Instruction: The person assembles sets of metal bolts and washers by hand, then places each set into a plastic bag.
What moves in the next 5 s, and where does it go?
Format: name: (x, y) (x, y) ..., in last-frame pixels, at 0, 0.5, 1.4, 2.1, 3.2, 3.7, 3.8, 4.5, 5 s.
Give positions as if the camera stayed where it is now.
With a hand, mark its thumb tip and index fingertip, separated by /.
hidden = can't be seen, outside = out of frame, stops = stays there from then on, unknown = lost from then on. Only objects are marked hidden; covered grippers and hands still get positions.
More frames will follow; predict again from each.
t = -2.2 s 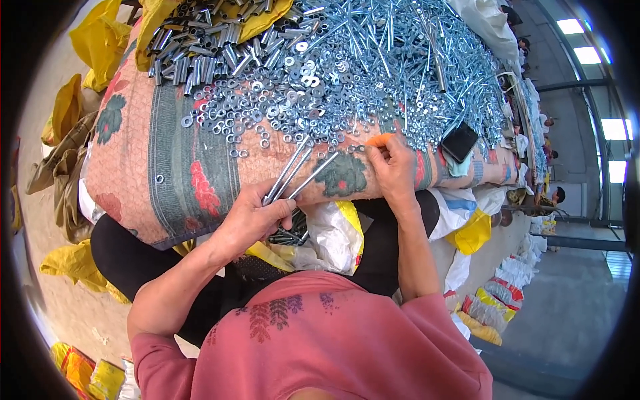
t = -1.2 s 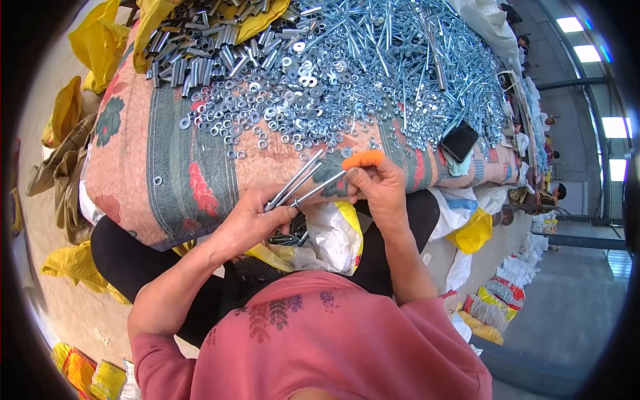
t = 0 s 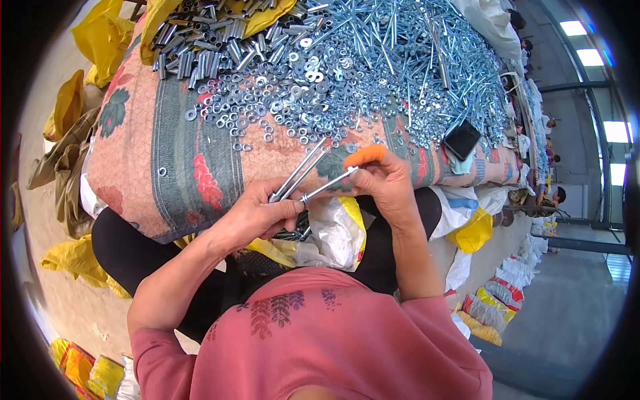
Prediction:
long steel bolt with sleeve: (327, 185) (352, 180) (347, 189) (345, 190) hidden hidden hidden hidden hidden
long steel bolt with sleeve: (304, 175) (297, 167) (300, 169) (291, 164) (314, 174) (317, 178) (319, 177) (318, 172) (317, 177)
long steel bolt with sleeve: (298, 170) (291, 164) (296, 166) (286, 162) (300, 168) (302, 171) (302, 171) (299, 161) (300, 167)
left hand: (303, 206)/(300, 205) (299, 200)/(304, 196) (301, 201)/(299, 200) (299, 198)/(295, 199) stops
right hand: (351, 174)/(350, 163) (351, 185)/(348, 173) (366, 176)/(342, 159) (335, 207)/(331, 194) (358, 153)/(361, 151) (341, 165)/(336, 158) (342, 165)/(338, 157) (380, 120)/(382, 115) (342, 164)/(340, 155)

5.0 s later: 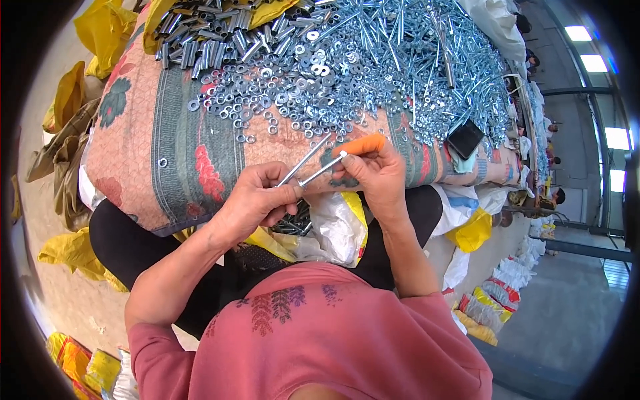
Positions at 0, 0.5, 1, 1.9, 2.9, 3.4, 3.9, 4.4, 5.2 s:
long steel bolt with sleeve: (322, 171) (346, 175) (341, 171) (334, 155) (322, 213) hidden hidden hidden hidden
long steel bolt with sleeve: (304, 160) (318, 163) (303, 158) (289, 154) (321, 166) (316, 165) (317, 162) (319, 169) (327, 176)
left hand: (301, 191)/(295, 193) (302, 185)/(300, 194) (300, 189)/(298, 189) (294, 181)/(292, 179) (300, 186)/(297, 193) (295, 184)/(292, 191) (297, 184)/(294, 189) (298, 186)/(294, 192) (297, 190)/(293, 195)
right hand: (347, 159)/(345, 149) (363, 169)/(362, 156) (358, 165)/(347, 140) (363, 178)/(341, 163) (361, 178)/(353, 170) (380, 120)/(383, 117) (379, 121)/(383, 115) (342, 160)/(350, 152) (366, 162)/(361, 153)

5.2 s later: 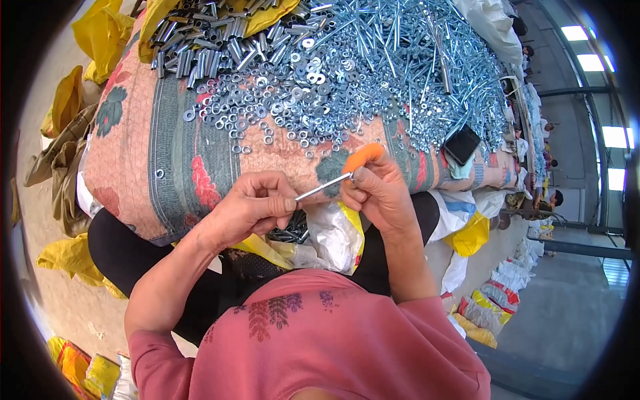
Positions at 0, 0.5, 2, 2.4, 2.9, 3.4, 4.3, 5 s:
long steel bolt with sleeve: (323, 187) (320, 189) (319, 179) (334, 175) (334, 177) (334, 176) (303, 233) hidden
left hand: (293, 201)/(289, 206) (293, 204)/(288, 208) (291, 200)/(288, 199) (293, 189)/(298, 208) (296, 191)/(295, 212) (294, 187)/(293, 210) (276, 239)/(276, 229) (280, 245)/(277, 232)
right hand: (361, 172)/(357, 164) (352, 180)/(337, 164) (316, 188)/(311, 177) (319, 190)/(311, 177) (333, 179)/(321, 153) (314, 184)/(305, 171) (408, 110)/(416, 109) (395, 58)/(401, 66)

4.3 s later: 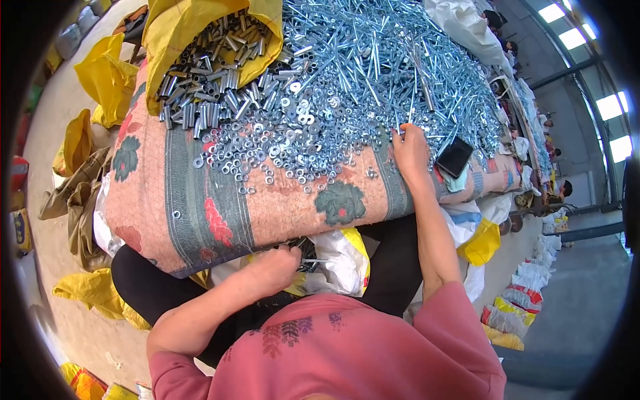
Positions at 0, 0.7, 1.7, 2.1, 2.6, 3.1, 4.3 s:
bunch of long bare bolts: hidden (372, 72) (371, 84) (389, 95) (392, 115) (382, 136) (389, 145)
left hand: (286, 269)/(286, 260) (291, 274)/(287, 263) (295, 271)/(295, 260) (295, 272)/(289, 262) (299, 270)/(298, 258) (300, 269)/(298, 259) (349, 155)/(346, 159)
right hand: (397, 132)/(405, 130) (376, 84)/(384, 90) (382, 105)/(386, 98) (396, 107)/(399, 112) (393, 109)/(377, 106) (379, 135)/(369, 131) (381, 128)/(364, 134)

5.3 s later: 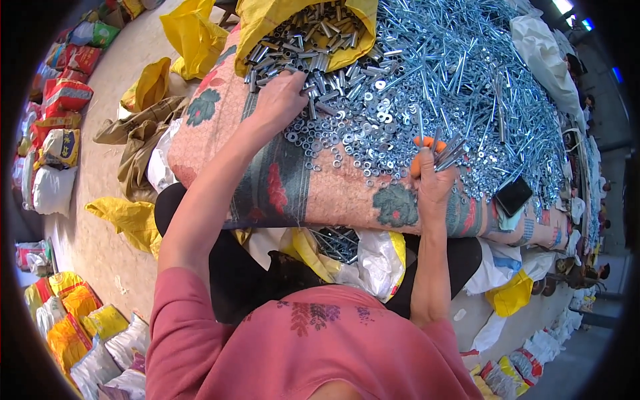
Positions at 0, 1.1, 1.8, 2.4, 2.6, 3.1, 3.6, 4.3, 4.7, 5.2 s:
bunch of long bare bolts: (440, 148) (395, 158) (411, 152) (379, 153) (362, 157) (383, 132) (400, 135) (375, 145) (379, 144) (376, 151)
bunch of sleeved bolts: hidden (341, 154) (333, 126) (325, 103) (320, 101) (336, 121) (319, 111) (334, 98) (327, 110) (316, 106)
left hand: (300, 96)/(297, 84) (360, 162)/(351, 161) (319, 114)/(300, 108) (332, 123)/(328, 126) (336, 128)/(333, 121) (357, 145)/(350, 148) (318, 94)/(323, 105) (341, 123)/(338, 126) (335, 132)/(340, 127) (339, 127)/(336, 120)
right hand: (428, 148)/(420, 143) (376, 163)/(371, 165) (399, 153)/(397, 138) (366, 159)/(358, 146) (355, 168)/(347, 155) (366, 144)/(356, 154) (395, 138)/(388, 129) (377, 157)/(368, 146) (379, 160)/(370, 148) (377, 169)/(370, 158)

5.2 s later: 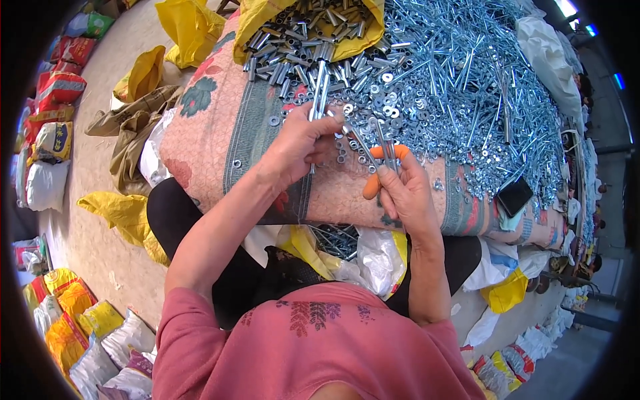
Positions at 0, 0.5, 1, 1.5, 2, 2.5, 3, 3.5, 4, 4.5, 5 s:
bunch of long bare bolts: (382, 148) (406, 126) (417, 114) (421, 122) (415, 115) (369, 141) (365, 156) (367, 162) (428, 135) (426, 139) (399, 163)
bunch of sleeved bolts: (320, 98) (336, 120) (341, 124) (344, 124) (296, 60) (334, 100) (322, 101) (332, 109) (360, 141) (350, 80) (328, 109)
left hand: (344, 121)/(340, 114) (356, 121)/(356, 135) (356, 115)/(366, 126) (347, 112)/(363, 118) (299, 88)/(279, 87) (330, 138)/(327, 132) (324, 139)/(322, 132) (336, 144)/(332, 145) (379, 163)/(373, 170) (334, 90)/(323, 84) (340, 141)/(339, 142)
right hand: (383, 167)/(375, 155) (396, 135)/(392, 137) (404, 122)/(406, 117) (405, 124)/(404, 116) (408, 126)/(409, 109) (372, 153)/(364, 129) (369, 170)/(359, 150) (366, 172)/(353, 165) (422, 132)/(406, 129) (417, 141)/(406, 135) (448, 180)/(427, 157)

